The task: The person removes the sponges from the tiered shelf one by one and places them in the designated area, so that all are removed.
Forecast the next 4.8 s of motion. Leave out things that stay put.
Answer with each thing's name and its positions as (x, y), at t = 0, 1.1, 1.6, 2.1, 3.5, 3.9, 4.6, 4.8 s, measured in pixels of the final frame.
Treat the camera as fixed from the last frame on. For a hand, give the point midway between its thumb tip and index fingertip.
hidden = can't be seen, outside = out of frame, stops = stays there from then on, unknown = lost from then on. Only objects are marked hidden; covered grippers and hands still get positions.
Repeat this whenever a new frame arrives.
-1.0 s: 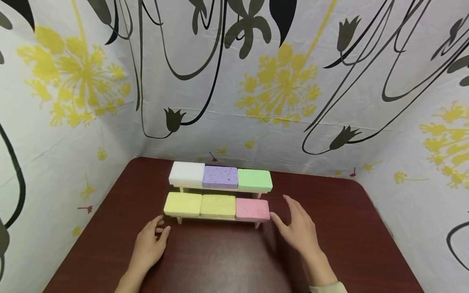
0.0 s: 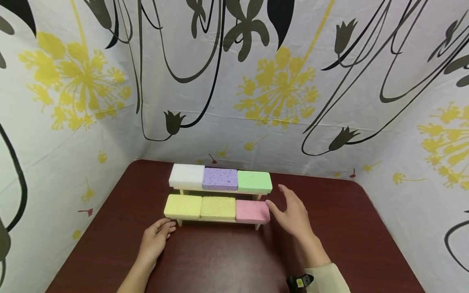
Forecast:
green sponge: (254, 181) (254, 181) (254, 180) (256, 181) (279, 187) (286, 186) (288, 191) (287, 193)
right hand: (277, 193) (267, 183) (264, 180) (267, 182) (288, 188) (295, 188) (296, 192) (295, 194)

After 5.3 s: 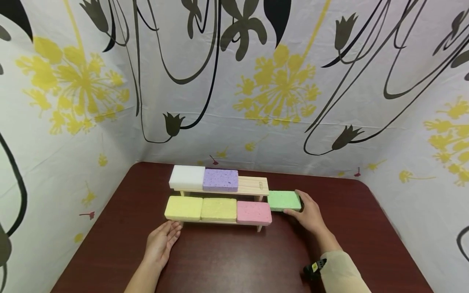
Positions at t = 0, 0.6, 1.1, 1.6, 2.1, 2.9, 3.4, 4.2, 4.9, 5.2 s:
green sponge: (284, 200) (282, 204) (272, 203) stops
right hand: (294, 200) (294, 204) (294, 196) (286, 188) (279, 186) (265, 182) (256, 181) (246, 179) (239, 179) (236, 179)

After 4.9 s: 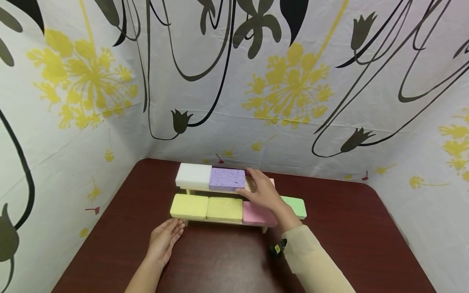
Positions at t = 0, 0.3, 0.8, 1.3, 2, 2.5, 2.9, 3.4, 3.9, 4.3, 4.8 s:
purple sponge: (227, 179) (227, 179) (228, 179) (231, 180) (245, 183) (255, 185) (260, 185) (269, 185) (276, 187) (284, 187) (293, 189)
right hand: (246, 179) (243, 179) (239, 179) (243, 181) (257, 183) (266, 186) (272, 187) (280, 187) (289, 188) (296, 189) (305, 190)

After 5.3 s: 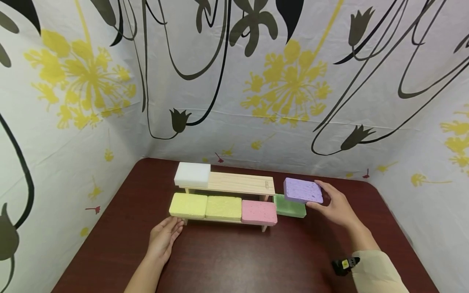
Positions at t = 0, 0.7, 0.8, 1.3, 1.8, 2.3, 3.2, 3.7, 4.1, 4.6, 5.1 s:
purple sponge: (303, 190) (313, 197) (315, 199) (319, 202) (327, 205) (326, 208) (318, 208) stops
right hand: (315, 193) (326, 199) (327, 200) (332, 204) (339, 207) (339, 210) (334, 199) (320, 195) (313, 188) (291, 182) (274, 180)

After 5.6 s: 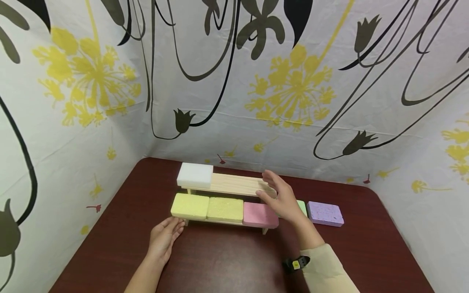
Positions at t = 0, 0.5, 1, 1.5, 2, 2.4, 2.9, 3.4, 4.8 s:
white sponge: (195, 174) (195, 174) (195, 174) (195, 174) (195, 174) (195, 174) (195, 174) (195, 174) (222, 182)
right hand: (264, 182) (253, 180) (242, 176) (233, 175) (226, 174) (221, 173) (213, 172) (210, 173) (237, 182)

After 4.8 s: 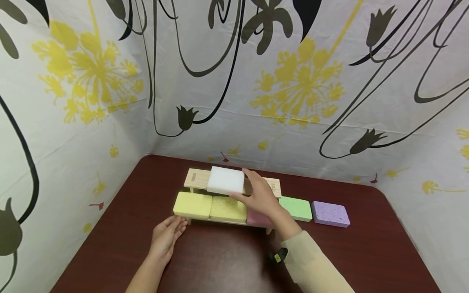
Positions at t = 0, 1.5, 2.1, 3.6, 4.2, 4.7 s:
white sponge: (226, 181) (264, 189) (272, 194) (301, 206) (307, 214) (303, 227)
right hand: (240, 181) (278, 191) (288, 196) (316, 210) (320, 218) (316, 228)

